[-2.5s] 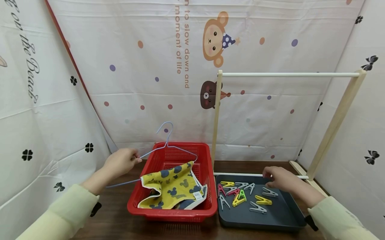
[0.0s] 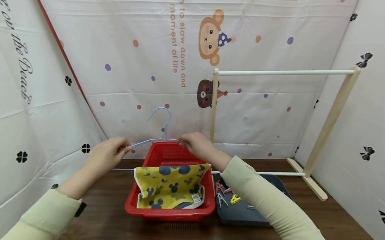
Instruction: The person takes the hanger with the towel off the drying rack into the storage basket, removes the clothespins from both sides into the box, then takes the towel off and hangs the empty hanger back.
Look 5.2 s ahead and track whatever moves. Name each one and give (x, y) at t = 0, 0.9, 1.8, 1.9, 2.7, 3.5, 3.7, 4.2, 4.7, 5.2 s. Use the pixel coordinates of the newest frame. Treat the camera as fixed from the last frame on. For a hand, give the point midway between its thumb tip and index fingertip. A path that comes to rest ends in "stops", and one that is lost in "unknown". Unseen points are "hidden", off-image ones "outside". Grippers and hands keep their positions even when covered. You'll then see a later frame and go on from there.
light blue wire hanger: (165, 140) (166, 133) (172, 133) (173, 132) (177, 136) (185, 145) (189, 146) (212, 148) (246, 149) (266, 157)
yellow and blue patterned towel: (171, 186) (172, 184) (173, 182) (173, 182) (171, 179) (170, 162) (168, 158) (163, 149) (158, 148) (164, 158)
left hand: (130, 152) (160, 158) (173, 165) (174, 165) (171, 152) (164, 129) (161, 123) (152, 109) (149, 106) (154, 123)
right hand: (178, 145) (181, 139) (187, 139) (188, 140) (191, 145) (196, 153) (201, 155) (230, 162) (262, 163) (287, 169)

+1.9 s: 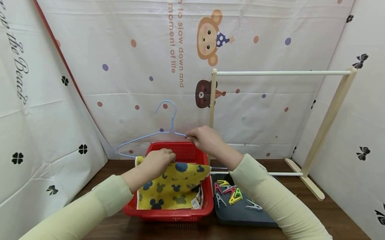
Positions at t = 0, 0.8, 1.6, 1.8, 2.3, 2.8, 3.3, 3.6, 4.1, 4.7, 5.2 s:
light blue wire hanger: (171, 133) (175, 136) (183, 145) (188, 147) (210, 149) (245, 149) (264, 158) (272, 159) (274, 159) (275, 161) (278, 158)
yellow and blue patterned towel: (171, 183) (169, 180) (168, 163) (166, 159) (162, 150) (157, 149) (163, 159) (164, 167) (174, 175) (177, 179) (177, 181)
left hand: (172, 166) (170, 153) (162, 130) (160, 124) (150, 109) (147, 107) (152, 124) (159, 137) (172, 158) (179, 189) (186, 174)
right hand: (187, 141) (189, 145) (195, 154) (200, 156) (229, 162) (261, 163) (285, 170) (293, 171) (296, 173) (297, 176) (301, 173)

